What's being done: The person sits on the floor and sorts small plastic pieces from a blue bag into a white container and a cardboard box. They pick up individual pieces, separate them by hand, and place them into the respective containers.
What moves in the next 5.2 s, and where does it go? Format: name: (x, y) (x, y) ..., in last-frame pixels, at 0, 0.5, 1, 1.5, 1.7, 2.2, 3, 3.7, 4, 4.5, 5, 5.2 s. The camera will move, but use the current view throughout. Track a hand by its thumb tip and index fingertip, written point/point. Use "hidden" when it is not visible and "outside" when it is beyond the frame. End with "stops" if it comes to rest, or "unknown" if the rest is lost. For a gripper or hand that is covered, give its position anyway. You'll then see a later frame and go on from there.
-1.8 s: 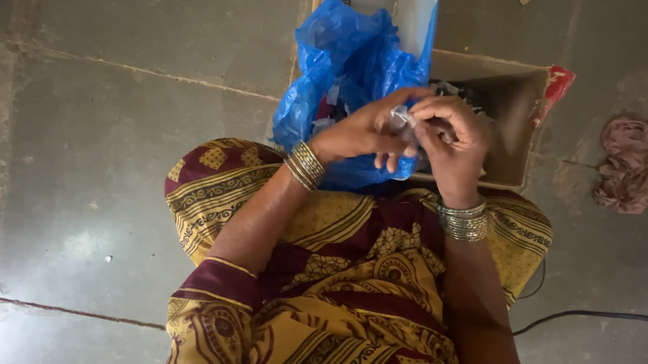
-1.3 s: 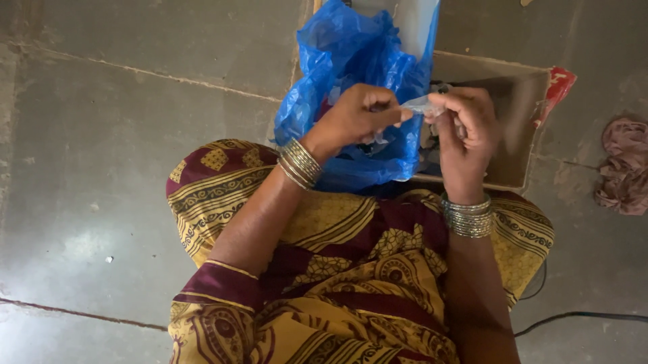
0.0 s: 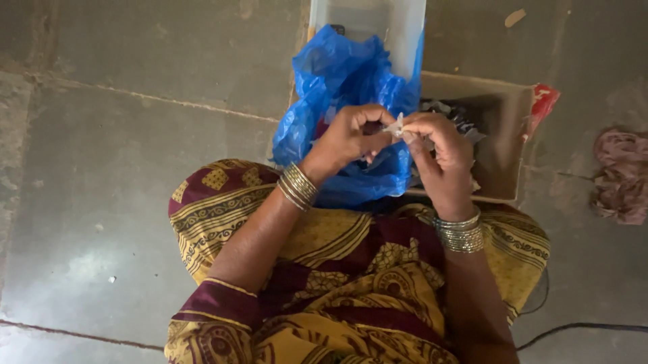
small clear plastic film scrap: (397, 127) (407, 126) (415, 128) (402, 131) (407, 130) (388, 126) (393, 138) (394, 134) (390, 131) (397, 121) (408, 126) (410, 122)
left hand: (395, 138)/(397, 132) (403, 144)/(397, 147) (396, 137)/(399, 137) (395, 140)/(397, 132) (393, 138)/(390, 139) (385, 133)/(393, 125) (392, 148)/(394, 141) (395, 144)/(396, 133) (394, 142)/(389, 134) (395, 134)/(397, 123) (405, 135)/(406, 124) (401, 132)/(406, 120)
right hand: (405, 133)/(407, 128) (421, 131)/(419, 121) (436, 127)/(428, 117) (417, 135)/(418, 115) (424, 132)/(426, 117) (392, 144)/(396, 139) (401, 140)/(403, 132) (405, 134)/(403, 125) (403, 137)/(402, 129) (408, 132)/(407, 123) (418, 131)/(413, 124) (415, 131)/(410, 125)

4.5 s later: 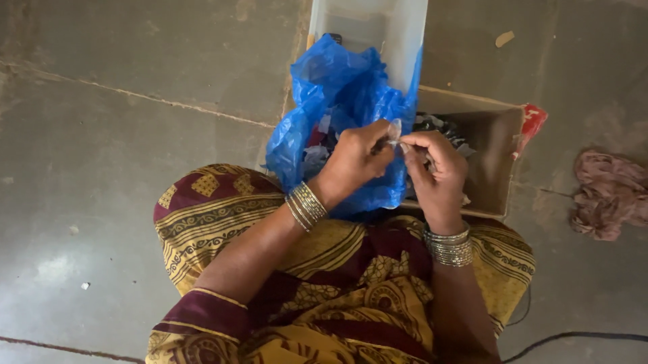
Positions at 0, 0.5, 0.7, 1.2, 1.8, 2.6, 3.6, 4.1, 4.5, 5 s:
small clear plastic film scrap: (395, 135) (405, 141) (408, 137) (406, 131) (418, 162) (398, 142) (392, 138) (390, 137) hidden hidden
left hand: (392, 147)/(394, 137) (402, 150)/(404, 139) (399, 147)/(404, 135) (400, 139)/(401, 133) (403, 165)/(409, 165) (394, 135)/(400, 144) (386, 121)/(390, 119) (378, 107)/(389, 95) (378, 111)/(374, 106) (357, 157)/(356, 157)
right hand: (406, 147)/(405, 138) (416, 146)/(410, 139) (412, 146)/(407, 140) (407, 147)/(410, 137) (424, 139)/(427, 137) (409, 145)/(412, 138) (401, 153)/(400, 146) (406, 151)/(404, 146) (524, 140)/(511, 124) (518, 141)/(504, 124)

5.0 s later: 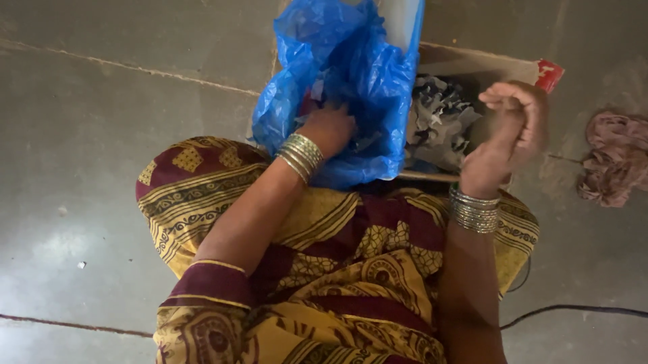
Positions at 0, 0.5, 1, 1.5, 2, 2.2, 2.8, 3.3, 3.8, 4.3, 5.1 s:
small rounded white scrap: hidden hidden (400, 106) (450, 98) hidden hidden hidden hidden hidden hidden hidden
thin twisted white sliver: hidden hidden hidden hidden (388, 113) (397, 108) (473, 98) hidden hidden hidden hidden
flat white paper label: hidden (351, 128) (369, 124) (370, 120) (371, 124) (374, 125) (372, 123) (385, 119) (402, 115) (406, 115) (402, 104)
left hand: (348, 131)/(347, 131) (355, 112)/(362, 107) (380, 110)/(389, 97) (380, 107)/(387, 95) (381, 110)/(392, 95) (383, 112)/(395, 96) (381, 108)/(393, 93) (384, 111)/(398, 91) (388, 118)/(407, 74) (394, 145)/(404, 115) (391, 102)/(393, 114)
right hand: (516, 105)/(503, 86) (490, 95)/(477, 85) (412, 109)/(412, 102) (476, 100)/(482, 105) (397, 126)/(409, 112) (414, 117)/(418, 114) (501, 92)/(501, 94) (430, 107)/(431, 93) (423, 108)/(432, 93) (425, 107)/(426, 98) (413, 107)/(420, 99)

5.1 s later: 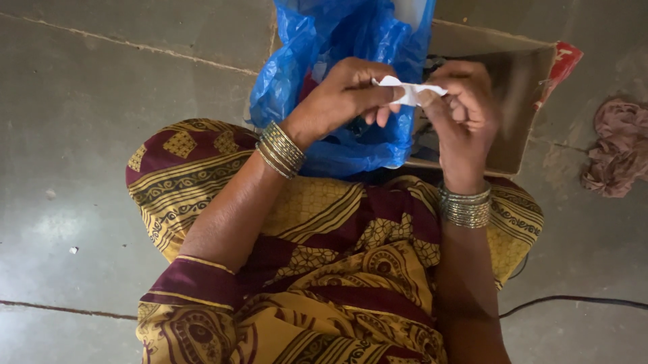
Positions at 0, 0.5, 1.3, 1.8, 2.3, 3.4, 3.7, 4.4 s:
flat white paper label: (410, 92) (444, 71) (448, 93) (469, 79) hidden hidden hidden hidden
crumpled white and dark wrapper: hidden hidden hidden (387, 83) (397, 86) (456, 80) (489, 73) hidden
ragged white scrap: hidden hidden hidden (374, 95) (387, 113) (386, 106) (387, 104) (394, 104)
left hand: (399, 89)/(400, 102) (384, 61)/(386, 83) (350, 116)/(352, 117) (363, 69)/(368, 66) (379, 81)/(386, 66) (381, 72)/(388, 48) (382, 70)/(388, 48) (385, 67)/(389, 47)
right hand: (422, 95)/(429, 87) (468, 78)/(469, 81) (478, 88)/(491, 85) (485, 77)/(498, 73) (416, 90)/(423, 77) (503, 69)/(511, 65) (530, 72)/(539, 65) (446, 81)/(463, 68)

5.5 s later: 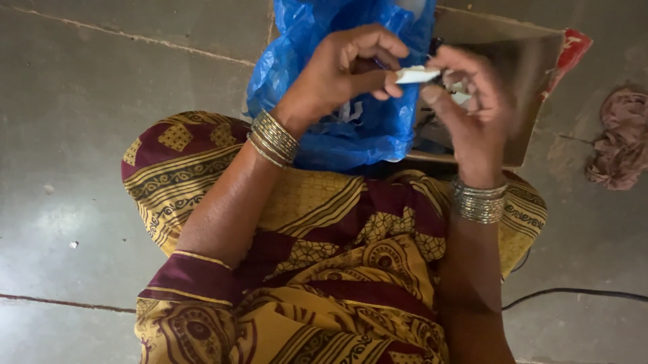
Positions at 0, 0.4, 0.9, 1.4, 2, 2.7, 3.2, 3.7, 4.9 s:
narrow folded white strip: (416, 75) (468, 62) (493, 102) stops
translucent blue and white plastic piece: hidden hidden hidden hidden hidden (371, 28) (405, 65) (446, 69) hidden
left hand: (392, 74)/(403, 48) (382, 68)/(388, 51) (341, 97)/(345, 95) (339, 102)/(344, 101) (344, 117)/(348, 114) (377, 48)/(373, 44) (397, 68)/(406, 74) (399, 78)/(400, 74) (337, 144)/(350, 125)
right hand: (436, 81)/(445, 60) (499, 70)/(508, 64) (584, 64)/(595, 59) (561, 67)/(567, 62) (541, 64)/(544, 62) (414, 114)/(415, 93) (431, 86)/(443, 71) (461, 75)/(470, 68) (520, 70)/(547, 48)

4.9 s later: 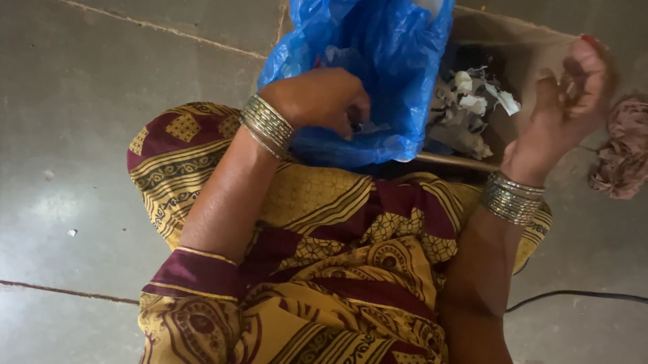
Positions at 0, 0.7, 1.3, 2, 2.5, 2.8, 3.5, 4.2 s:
crumpled blue film scrap: hidden hidden hidden hidden (400, 101) (421, 101) (502, 61) hidden
left hand: (351, 139)/(364, 120) (352, 85)/(361, 75) (350, 95)/(350, 96) (358, 98)/(361, 98) (414, 74)/(417, 73) (419, 81)/(417, 83) (407, 61)/(403, 66) (402, 47)/(405, 52)
right hand: (545, 70)/(577, 47) (542, 68)/(568, 48) (536, 69)/(563, 46) (529, 78)/(552, 57) (449, 111)/(463, 79) (449, 105)/(451, 96) (534, 87)/(539, 79) (481, 91)/(500, 68)

